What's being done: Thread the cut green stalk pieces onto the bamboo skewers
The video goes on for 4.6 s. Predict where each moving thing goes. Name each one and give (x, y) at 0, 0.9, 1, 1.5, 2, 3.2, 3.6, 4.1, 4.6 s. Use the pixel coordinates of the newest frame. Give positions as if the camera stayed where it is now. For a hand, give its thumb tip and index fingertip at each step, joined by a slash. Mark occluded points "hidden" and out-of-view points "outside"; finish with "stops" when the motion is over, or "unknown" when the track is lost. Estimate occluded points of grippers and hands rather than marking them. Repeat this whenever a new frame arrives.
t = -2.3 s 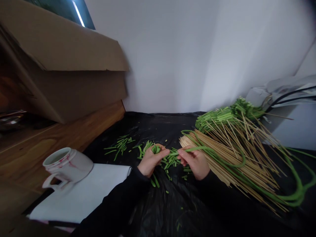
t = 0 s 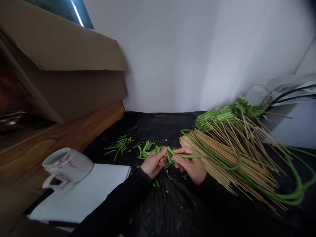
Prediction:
long green stalk: (203, 156) (202, 153) (201, 151) (201, 154) (199, 150) (191, 150) (188, 149) (170, 150) (189, 143)
handful of short green stalk pieces: (159, 152) (163, 156) (163, 157) (164, 159) (162, 154) (162, 157) (164, 159) (165, 160) (162, 157)
left hand: (169, 149)/(165, 157) (176, 163)/(173, 165) (176, 163)/(172, 165) (177, 165)/(174, 168) (171, 154)/(166, 159) (174, 160)/(171, 167) (177, 168)/(173, 171) (178, 173)/(171, 173) (176, 164)/(173, 165)
right hand: (173, 156)/(175, 154) (178, 151)/(178, 157) (180, 149)/(180, 155) (175, 157)/(177, 163) (178, 153)/(181, 155) (177, 156)/(177, 162) (176, 156)/(178, 161) (176, 153)/(177, 160) (177, 153)/(181, 156)

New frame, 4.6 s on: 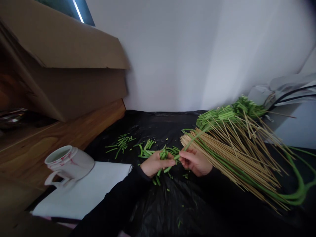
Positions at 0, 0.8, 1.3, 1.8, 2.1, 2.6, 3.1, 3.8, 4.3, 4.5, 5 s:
long green stalk: (191, 142) (196, 150) (197, 153) (195, 152) (193, 152) (186, 148) (183, 150) (191, 154) (190, 149) (196, 147) (199, 143)
handful of short green stalk pieces: (163, 155) (164, 160) (161, 155) (162, 163) (164, 161) (164, 161) (165, 159) (162, 160) (163, 155) (155, 148) (156, 154)
left hand: (177, 163)/(174, 164) (174, 151)/(170, 158) (162, 142)/(164, 145) (169, 150)/(171, 153) (176, 160)/(176, 161) (176, 160)/(177, 163) (178, 163)/(176, 165) (168, 145)/(164, 153) (166, 143)/(165, 146) (158, 139)/(159, 140) (158, 139)/(160, 142)
right hand: (178, 152)/(182, 154) (177, 151)/(181, 153) (177, 156)/(178, 156) (178, 157)/(179, 159) (179, 155)/(180, 157) (181, 151)/(180, 154) (183, 148)/(184, 152) (173, 159)/(175, 157) (177, 154)/(178, 152) (178, 153)/(179, 151) (182, 150)/(183, 148)

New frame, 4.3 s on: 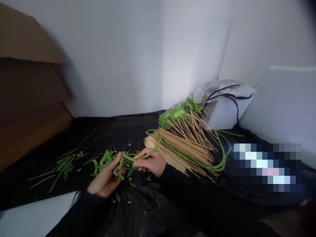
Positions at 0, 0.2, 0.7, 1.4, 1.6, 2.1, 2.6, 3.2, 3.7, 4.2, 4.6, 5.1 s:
long green stalk: (148, 154) (153, 151) (156, 145) (153, 148) (150, 145) (138, 153) (147, 148) (140, 150) (153, 159) (155, 156) (156, 155) (154, 157)
handful of short green stalk pieces: (119, 169) (109, 163) (111, 169) (113, 166) (117, 168) (108, 164) (117, 168) (122, 171) (112, 169) (109, 166) (111, 160) hidden
left hand: (123, 154)/(122, 157) (113, 151)/(114, 152) (114, 151)/(115, 154) (130, 163)/(127, 167) (133, 168)/(131, 172) (125, 159)/(123, 165) (132, 168)/(131, 174) (137, 174)/(136, 176) (121, 155)/(123, 157) (113, 152)/(115, 152) (121, 155)/(123, 149) (131, 165)/(131, 163)
right hand: (132, 164)/(137, 160) (133, 163)/(137, 159) (140, 158)/(142, 155) (140, 159)/(142, 154) (140, 157)/(140, 153) (134, 170)/(131, 163) (140, 155)/(140, 158) (135, 162)/(137, 165) (135, 165)/(139, 166) (136, 162)/(140, 163) stops

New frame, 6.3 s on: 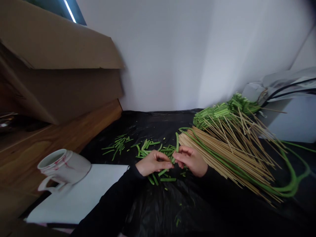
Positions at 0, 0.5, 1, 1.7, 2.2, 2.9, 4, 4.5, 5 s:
long green stalk: (177, 147) (183, 148) (187, 153) (179, 151) (174, 157) (169, 149) hidden hidden hidden
long green stalk: (254, 180) (254, 180) (254, 180) (254, 180) (254, 180) (254, 180) (254, 180) (250, 176) (246, 176)
left hand: (174, 166)/(173, 168) (172, 155)/(172, 156) (158, 140)/(159, 141) (172, 157)/(169, 159) (174, 161)/(173, 165) (162, 144)/(162, 147) (167, 152)/(169, 152) (163, 147)/(165, 143) (166, 149)/(166, 148)
right hand: (173, 156)/(177, 158) (178, 150)/(182, 151) (175, 153)/(177, 154) (180, 146)/(181, 149) (174, 154)/(175, 158) (175, 153)/(178, 154) (201, 145)/(202, 145) (191, 144)/(191, 144) (186, 149)/(181, 147)

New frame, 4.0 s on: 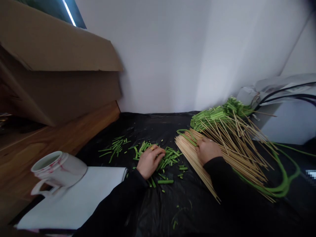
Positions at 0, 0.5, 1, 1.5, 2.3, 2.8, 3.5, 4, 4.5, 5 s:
long green stalk: (248, 181) (245, 177) (240, 176) (237, 169) (239, 181) (242, 183) (242, 182) (244, 180) (245, 180) (245, 173)
left hand: (165, 154)/(167, 154) (160, 149)/(163, 145) (163, 151)/(164, 150) (169, 161)/(171, 167) (173, 166)/(171, 167) (159, 145)/(161, 144) (167, 155)/(166, 156) (168, 161)/(166, 163) (173, 163)/(170, 164) (172, 165)/(171, 166)
right hand: (198, 147)/(200, 147) (188, 145)/(189, 146) (183, 151)/(178, 149) (171, 156)/(171, 160) (175, 151)/(176, 154) (174, 153)/(176, 155) (177, 151)/(177, 151) (176, 158)/(175, 157) (171, 159)/(173, 161) (173, 156)/(176, 158)

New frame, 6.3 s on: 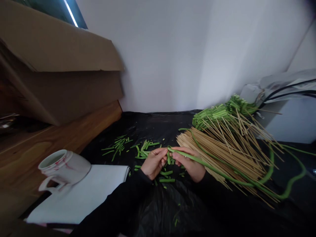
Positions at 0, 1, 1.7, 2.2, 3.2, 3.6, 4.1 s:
long green stalk: (247, 184) (247, 183) (247, 173) (247, 162) (247, 166) (248, 168) (249, 169)
left hand: (168, 150)/(169, 153) (170, 155)/(168, 157) (167, 150)/(162, 151) (168, 151)/(172, 160) (172, 155)/(172, 160) (167, 149)/(168, 153) (164, 148)/(164, 150)
right hand: (173, 154)/(171, 150) (177, 150)/(176, 156) (177, 150)/(176, 149) (178, 147)/(185, 160) (176, 149)/(179, 156) (175, 151)/(175, 154) (177, 149)/(178, 155)

